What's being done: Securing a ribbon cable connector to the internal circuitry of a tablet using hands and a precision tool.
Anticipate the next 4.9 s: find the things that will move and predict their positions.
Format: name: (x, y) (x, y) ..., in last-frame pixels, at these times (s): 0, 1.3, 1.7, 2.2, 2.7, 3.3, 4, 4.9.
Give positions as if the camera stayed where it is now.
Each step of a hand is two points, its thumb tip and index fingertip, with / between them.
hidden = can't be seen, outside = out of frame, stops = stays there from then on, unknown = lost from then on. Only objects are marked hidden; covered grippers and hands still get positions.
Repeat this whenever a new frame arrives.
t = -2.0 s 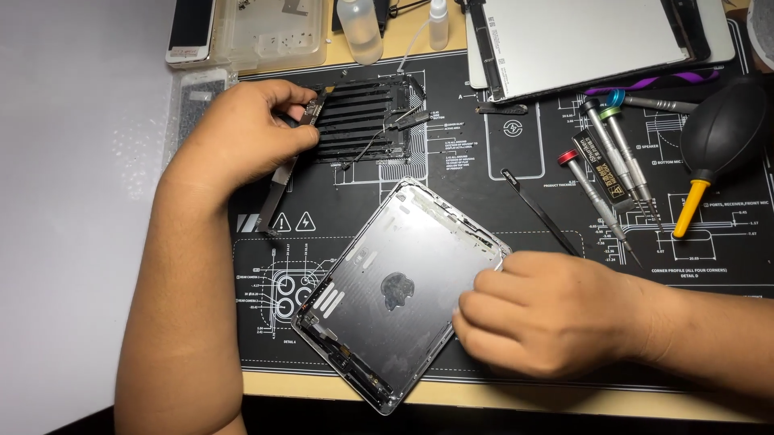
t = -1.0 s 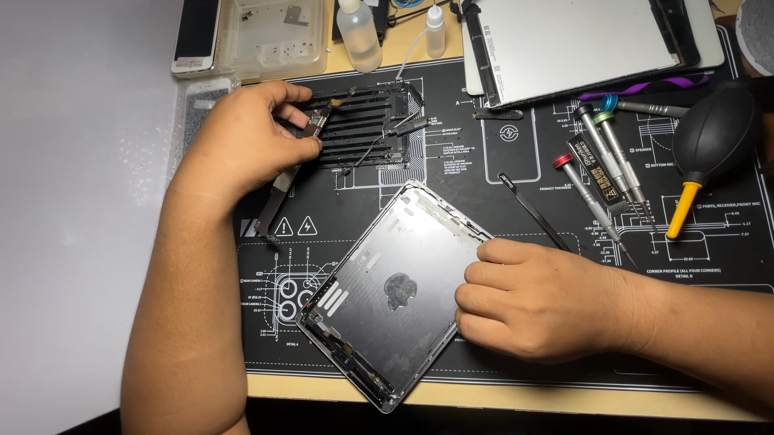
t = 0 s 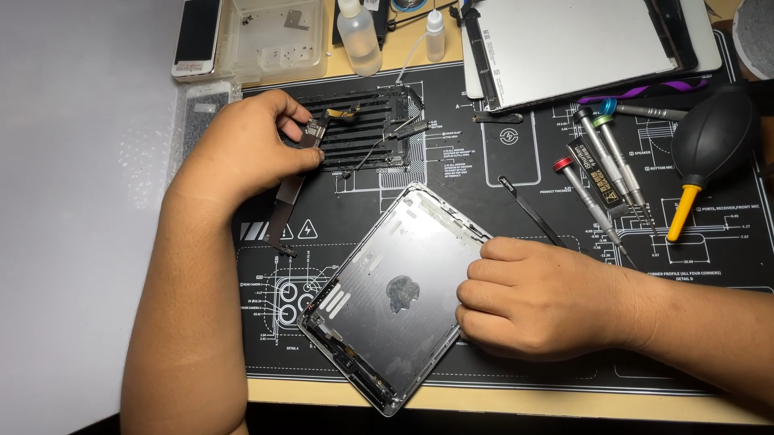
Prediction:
long logic board with flex cable: (291, 186) (345, 238) (370, 262) (361, 264) stops
left hand: (314, 158)/(308, 126) (379, 219)/(400, 170) (403, 239)/(419, 195) (393, 246)/(411, 205) (388, 247)/(413, 193) (388, 248)/(412, 200) (404, 247)/(407, 211) (423, 239)/(406, 210)
right hand: (463, 312)/(482, 313) (493, 317)/(484, 281) (472, 339)/(468, 300) (467, 338)/(464, 300) (464, 335)/(461, 298) (465, 336)/(459, 297) (460, 320)/(467, 292) (476, 230)/(471, 212)

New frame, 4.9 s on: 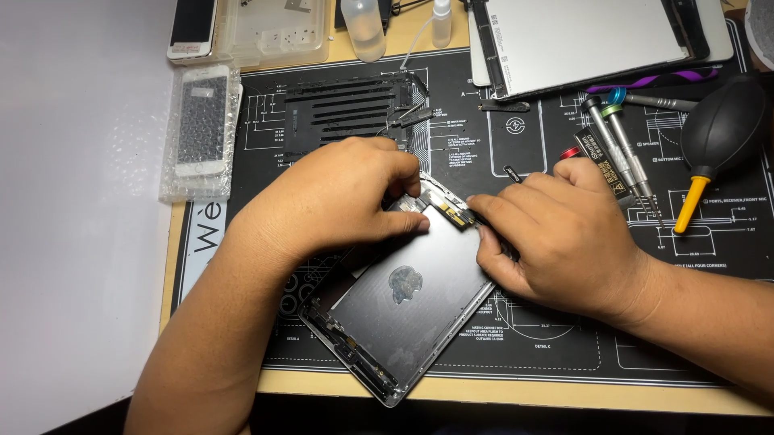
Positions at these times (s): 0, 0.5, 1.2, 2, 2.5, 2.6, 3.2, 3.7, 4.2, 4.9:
silver tablet rear housing: (405, 285) (405, 286) (404, 286) (405, 290) (405, 290) (405, 291) (406, 291) (406, 290) (403, 288) (428, 286)
long logic board with flex cable: (359, 257) (358, 258) (358, 259) (360, 265) (360, 268) (360, 269) (361, 269) (361, 269) (357, 266) (377, 276)
left hand: (426, 229)/(409, 199) (423, 218)/(402, 193) (412, 217)/(400, 192) (408, 234)/(402, 195) (445, 224)/(444, 217) (443, 223)/(444, 215) (447, 222)/(437, 211) (447, 215)/(450, 190) (446, 202)/(432, 189) (440, 189)/(427, 178)
right hand: (481, 220)/(476, 202) (467, 230)/(474, 216) (464, 229)/(474, 217) (469, 235)/(467, 219) (471, 233)/(467, 218) (469, 225)/(472, 208) (475, 223)/(484, 223) (475, 227)/(489, 224) (460, 342)/(467, 316) (466, 314)/(512, 302)

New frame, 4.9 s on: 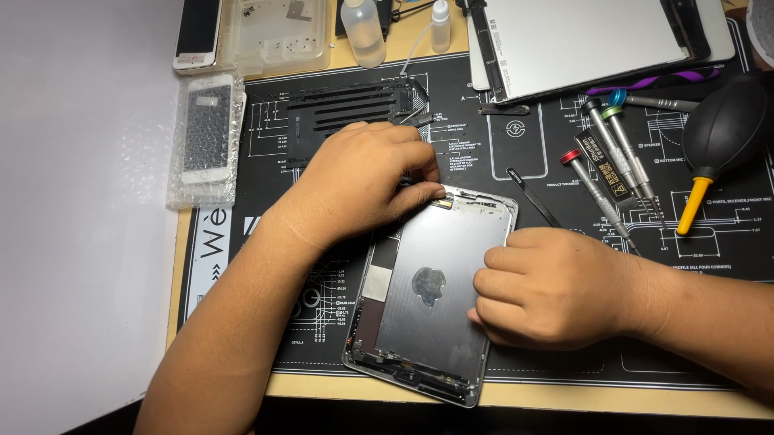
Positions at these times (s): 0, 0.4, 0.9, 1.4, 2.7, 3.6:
left hand: (439, 193)/(426, 182) (432, 190)/(413, 179) (422, 185)/(412, 180) stops
right hand: (465, 318)/(511, 306) (465, 295)/(517, 292) (460, 296)/(507, 290) (466, 293)/(483, 286) (469, 287)/(497, 284) (469, 286)/(500, 285)

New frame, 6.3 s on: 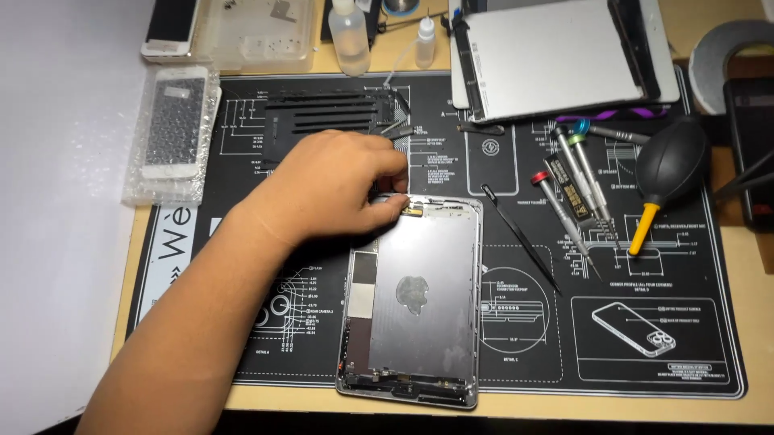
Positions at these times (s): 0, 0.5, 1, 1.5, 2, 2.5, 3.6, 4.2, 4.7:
left hand: (398, 205)/(389, 196) (397, 205)/(387, 197) (397, 206)/(389, 198) (396, 203)/(386, 199) (388, 199)/(376, 194) (391, 193)/(373, 192) (405, 196)/(390, 194) stops

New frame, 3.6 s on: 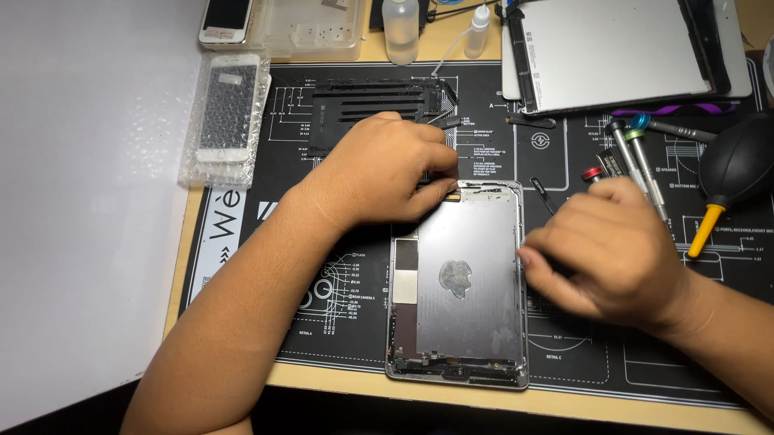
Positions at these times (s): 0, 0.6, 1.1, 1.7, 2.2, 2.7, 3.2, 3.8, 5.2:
small flat black antenna piece: (531, 122) (531, 122) (529, 123) (539, 149) (480, 192) (477, 193) (482, 193) (490, 192) (492, 194)
left hand: (450, 183)/(434, 181) (446, 182)/(433, 182) (446, 182)/(432, 180) (446, 180)/(431, 180) (436, 186)/(446, 174) (460, 202)/(448, 186) (465, 201)/(452, 188) (472, 203)/(461, 191) (457, 205)/(466, 195)
right hand: (520, 244)/(533, 249) (566, 136)/(565, 125) (549, 136)/(551, 124) (559, 148)/(567, 147) (502, 191)/(516, 194) (499, 189)/(522, 204) (501, 194)/(514, 193) (528, 170)/(531, 183) (514, 195)/(523, 206)

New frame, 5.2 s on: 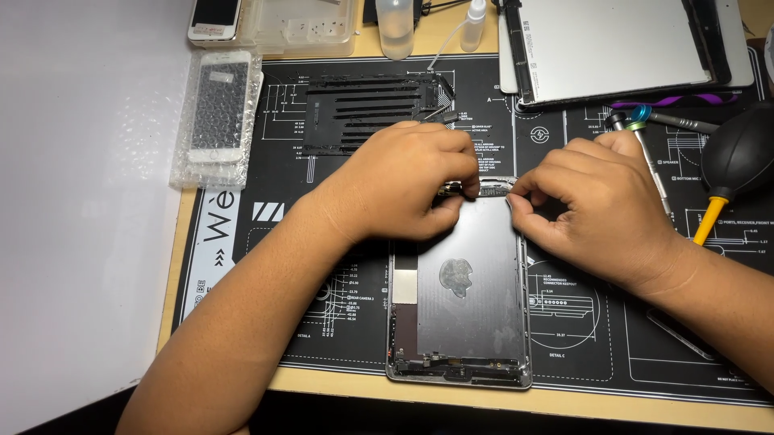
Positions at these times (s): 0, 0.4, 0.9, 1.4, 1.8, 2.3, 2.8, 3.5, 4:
left hand: (456, 203)/(465, 193) (439, 177)/(452, 167) (441, 177)/(449, 171) (441, 181)/(451, 172) (470, 196)/(455, 175) (475, 190)/(460, 176) (476, 190)/(460, 174) (486, 199)/(462, 164) (469, 168)/(464, 187)
right hand: (513, 191)/(523, 202) (500, 200)/(495, 188) (504, 198)/(508, 194) (502, 196)/(508, 190) (502, 194)/(506, 182) (500, 191)/(503, 176) (510, 188)/(502, 173) (539, 171)/(515, 166) (518, 190)/(514, 184)

